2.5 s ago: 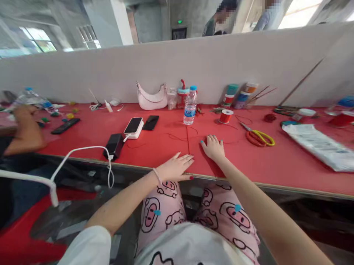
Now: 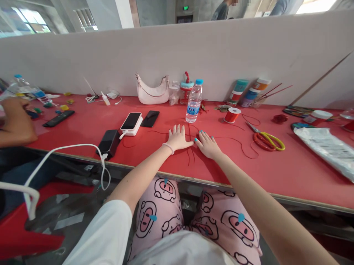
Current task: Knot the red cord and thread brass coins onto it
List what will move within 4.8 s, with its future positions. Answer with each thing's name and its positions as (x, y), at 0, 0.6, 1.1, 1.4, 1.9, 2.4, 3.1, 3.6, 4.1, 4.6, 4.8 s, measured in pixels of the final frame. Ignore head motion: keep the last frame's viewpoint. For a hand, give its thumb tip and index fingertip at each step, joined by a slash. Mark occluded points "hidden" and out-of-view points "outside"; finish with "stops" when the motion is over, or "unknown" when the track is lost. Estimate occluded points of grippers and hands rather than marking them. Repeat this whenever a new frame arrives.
left hand: (195, 143)/(183, 126) (194, 134)/(182, 122) (197, 142)/(186, 125) (197, 141)/(189, 123) (196, 140)/(185, 125) (196, 140)/(189, 125) (196, 141)/(186, 128) (195, 139)/(190, 128) (196, 141)/(189, 127) (196, 140)/(189, 127) (197, 140)/(192, 127)
right hand: (196, 140)/(198, 133) (198, 133)/(201, 127) (200, 133)/(202, 127) (199, 133)/(200, 126) (197, 135)/(197, 127) (196, 134)/(198, 126) (197, 131)/(199, 127) (198, 132)/(200, 128) (198, 132)/(202, 129) (200, 130)/(202, 128) (201, 129)/(202, 123)

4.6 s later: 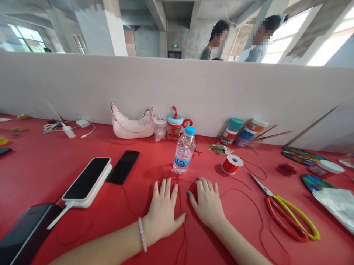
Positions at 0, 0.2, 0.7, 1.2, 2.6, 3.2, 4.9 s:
clear water bottle with blue cap: (184, 151) (184, 151) (183, 146) (185, 136) stops
knotted red cord: (179, 188) (179, 188) (180, 186) (181, 174) (180, 174) (181, 177) hidden
left hand: (187, 214)/(178, 184) (189, 216)/(181, 185) (187, 202)/(179, 177) (187, 183)/(179, 164) (178, 223)/(185, 200) outside outside
right hand: (193, 191)/(195, 184) (194, 188)/(194, 176) (176, 163)/(182, 157) (177, 152)/(181, 146) (220, 190)/(217, 182) (248, 199)/(244, 199) unknown

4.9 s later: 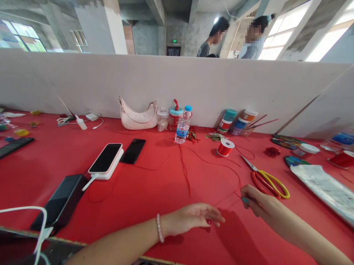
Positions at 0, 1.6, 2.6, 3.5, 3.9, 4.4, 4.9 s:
left hand: (216, 225)/(224, 219) (98, 198)/(100, 199) (98, 195)/(102, 199) (176, 172)/(180, 171) (176, 173)/(178, 173) (180, 173)/(180, 174) (183, 176)/(185, 177)

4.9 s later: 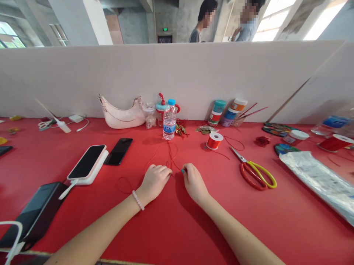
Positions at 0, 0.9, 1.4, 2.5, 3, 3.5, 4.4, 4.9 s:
knotted red cord: (170, 155) (171, 155) (169, 153) (171, 156) (168, 154) (168, 153) (169, 149) (169, 144)
left hand: (169, 174)/(171, 175) (168, 166)/(169, 168) (167, 166)/(168, 168) (127, 202)/(123, 183) (140, 195)/(135, 176) (146, 177)/(137, 162) (172, 169)/(167, 148) (171, 170)/(175, 151)
right hand: (186, 172)/(182, 173) (182, 176)/(178, 177) (176, 154)/(176, 154) (217, 146)/(222, 147) (196, 167)/(195, 156) (189, 170)/(193, 157) (178, 159)/(181, 149) (177, 166)/(176, 151)

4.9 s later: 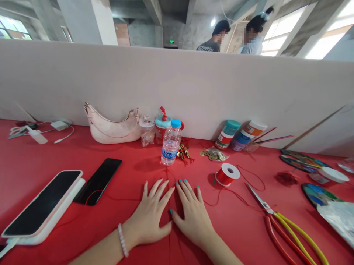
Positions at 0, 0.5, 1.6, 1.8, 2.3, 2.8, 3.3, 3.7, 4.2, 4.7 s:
left hand: (167, 219)/(174, 189) (166, 209)/(167, 212) (164, 198)/(158, 177) (165, 200)/(159, 180) (163, 199)/(157, 179) (162, 201)/(164, 181) (162, 200)/(158, 179) (162, 200)/(161, 179) (161, 200)/(158, 179) (162, 200)/(158, 179)
right hand: (175, 211)/(176, 185) (176, 210)/(175, 185) (172, 203)/(181, 183) (172, 203)/(182, 184) (172, 202)/(182, 183) (173, 200)/(184, 183) (179, 198)/(192, 182) (180, 196)/(185, 180) stops

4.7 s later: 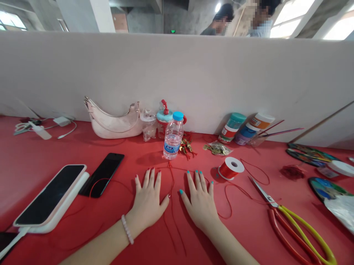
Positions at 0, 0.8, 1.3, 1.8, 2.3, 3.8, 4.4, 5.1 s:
left hand: (164, 194)/(160, 173) (176, 205)/(174, 185) (176, 208)/(176, 182) (176, 208)/(175, 182) (172, 180)/(164, 163) (171, 180)/(169, 163) (171, 179)/(164, 162) (169, 180)/(166, 168)
right hand: (182, 190)/(188, 174) (183, 188)/(187, 172) (183, 187)/(187, 173) (182, 187)/(188, 172) (177, 180)/(185, 168) (175, 176)/(176, 165) (175, 176)/(178, 165) (172, 177)/(170, 169)

